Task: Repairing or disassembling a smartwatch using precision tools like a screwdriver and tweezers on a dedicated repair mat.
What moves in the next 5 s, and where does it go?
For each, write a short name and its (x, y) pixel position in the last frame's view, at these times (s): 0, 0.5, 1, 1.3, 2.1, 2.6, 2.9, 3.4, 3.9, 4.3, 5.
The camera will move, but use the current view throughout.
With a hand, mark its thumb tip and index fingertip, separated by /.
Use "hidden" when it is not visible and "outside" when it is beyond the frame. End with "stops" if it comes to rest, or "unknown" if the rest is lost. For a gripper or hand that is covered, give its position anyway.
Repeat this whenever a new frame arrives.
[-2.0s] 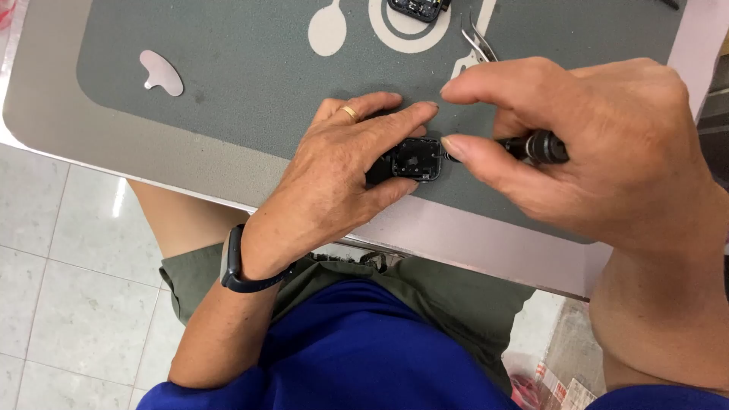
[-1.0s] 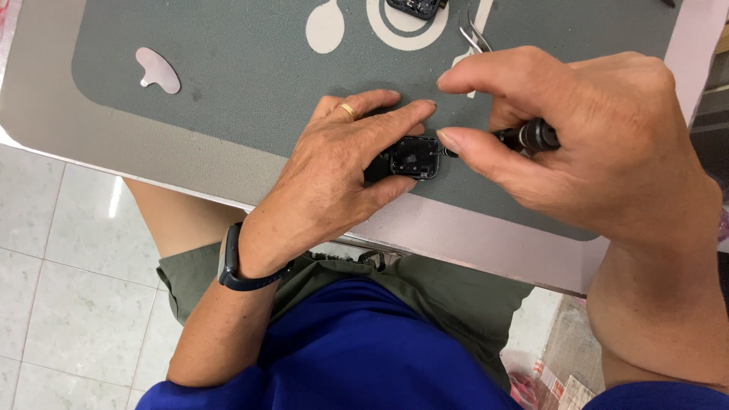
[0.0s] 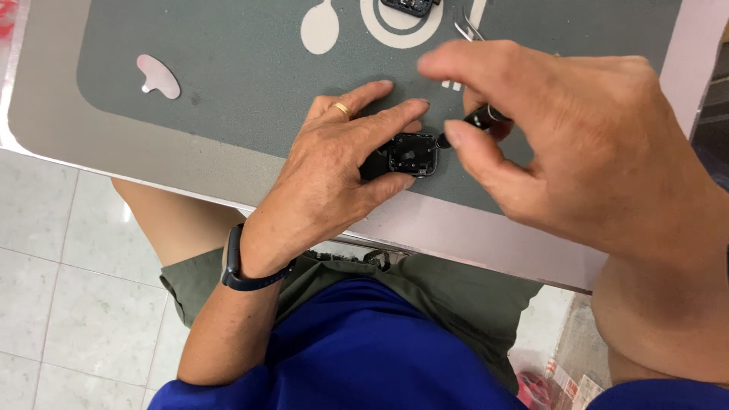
black precision screwdriver: (478, 121) (484, 120) (478, 133) (497, 157) (472, 129) (481, 113) (480, 121) (483, 125) (478, 128) (487, 119) (485, 115)
left hand: (405, 179)/(421, 107) (408, 179)/(424, 110) (409, 177)/(423, 112) (409, 179)/(422, 119) (401, 179)/(425, 117) (404, 175)/(418, 123) (407, 175)/(421, 122) (409, 173)/(432, 116) (409, 173)/(423, 122) stops
right hand: (480, 110)/(434, 73) (451, 95)/(447, 87) (465, 126)/(429, 96) (462, 105)/(433, 94) (463, 125)/(412, 94) (439, 99)/(433, 69) (432, 110)/(428, 81) (462, 109)/(416, 78) (445, 116)/(426, 91) (437, 114)/(436, 78) (444, 104)/(433, 69)

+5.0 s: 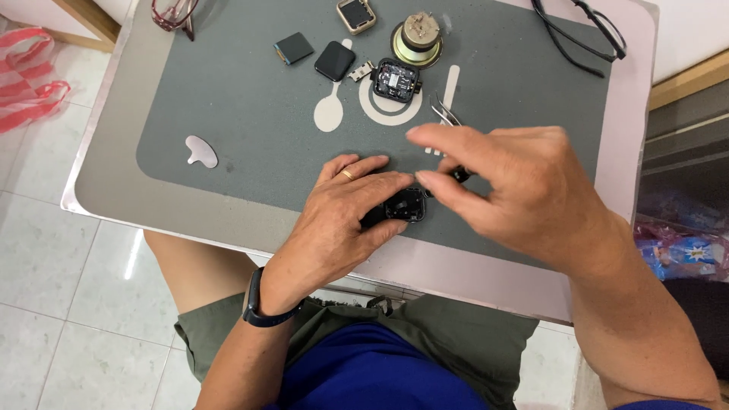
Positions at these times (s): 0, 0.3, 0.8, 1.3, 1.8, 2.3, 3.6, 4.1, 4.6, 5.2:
black precision screwdriver: (457, 175) (449, 190) (460, 175) (454, 191) (464, 173) (458, 185) (469, 177) (459, 180) stops
right hand: (427, 167)/(416, 146) (424, 186)/(397, 162) (431, 168)/(419, 146) (441, 189)/(403, 170) (428, 169)/(422, 147) (438, 184)/(409, 165) (438, 159)/(427, 146) (438, 180)/(406, 154) (430, 172)/(417, 149) (448, 184)/(412, 139)

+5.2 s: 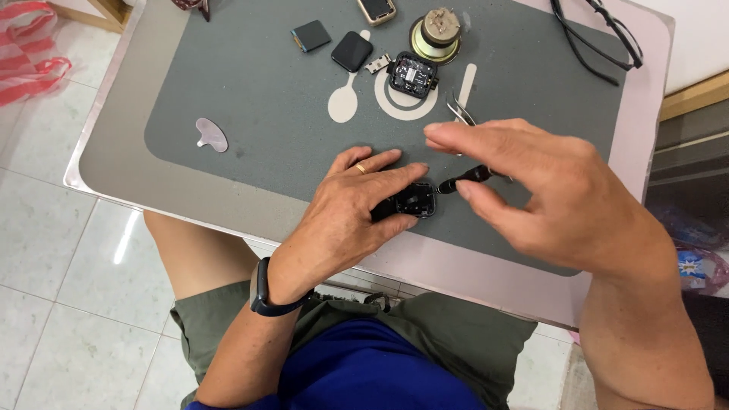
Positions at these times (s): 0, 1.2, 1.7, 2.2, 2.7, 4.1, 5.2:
right hand: (466, 183)/(434, 134) (462, 162)/(446, 134) (457, 157)/(439, 140) (463, 184)/(422, 155) (447, 170)/(440, 136) (443, 163)/(444, 139) (443, 160)/(440, 135)

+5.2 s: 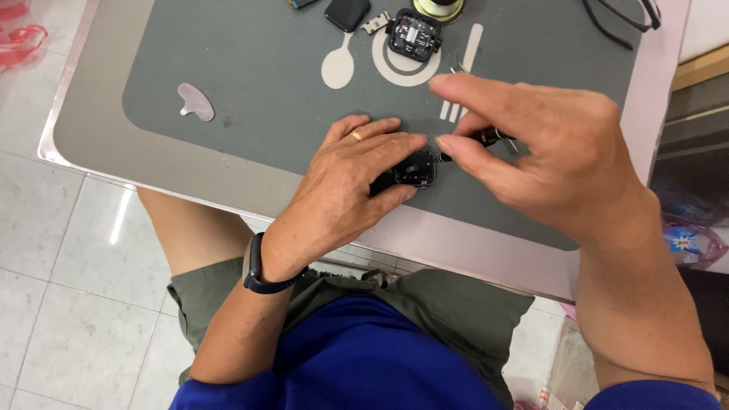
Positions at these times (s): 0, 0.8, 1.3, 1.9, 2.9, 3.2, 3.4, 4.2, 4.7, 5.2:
right hand: (445, 124)/(443, 94) (445, 125)/(451, 91) (462, 133)/(442, 101) (471, 122)/(444, 83) (465, 116)/(445, 99) (440, 127)/(452, 106) (461, 136)/(437, 94) (461, 130)/(455, 74) (451, 129)/(461, 58) (451, 118)/(467, 98)

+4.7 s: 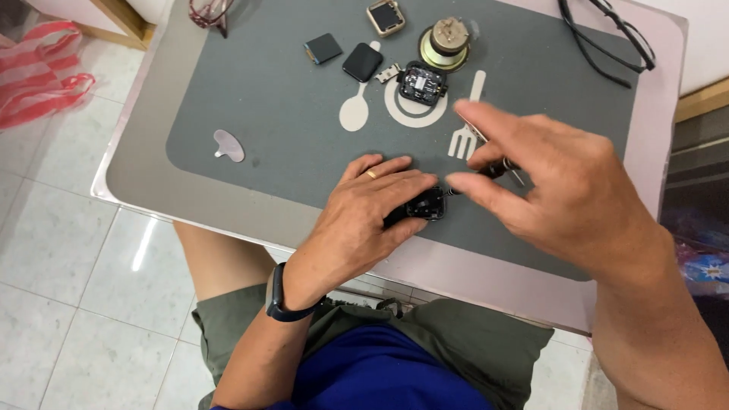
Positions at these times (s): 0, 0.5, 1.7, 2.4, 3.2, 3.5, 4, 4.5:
right hand: (457, 172)/(463, 113) (457, 162)/(470, 145) (485, 180)/(452, 143) (481, 185)/(448, 152) (469, 170)/(457, 140) (470, 179)/(456, 135) (477, 175)/(448, 148) (473, 164)/(465, 131)

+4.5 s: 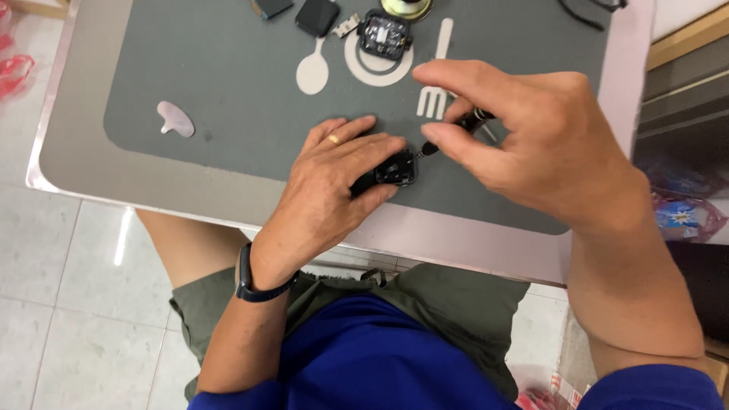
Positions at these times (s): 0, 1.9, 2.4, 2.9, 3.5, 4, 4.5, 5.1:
black precision screwdriver: (467, 123) (465, 138) (500, 121) (454, 142) (452, 136) (452, 132) (457, 131) (448, 140)
right hand: (437, 119)/(425, 81) (448, 135)/(414, 103) (475, 123)/(447, 90) (455, 142)/(408, 108) (439, 122)/(411, 100) (430, 126)/(414, 97) (425, 121)/(417, 98) (428, 136)/(403, 107)

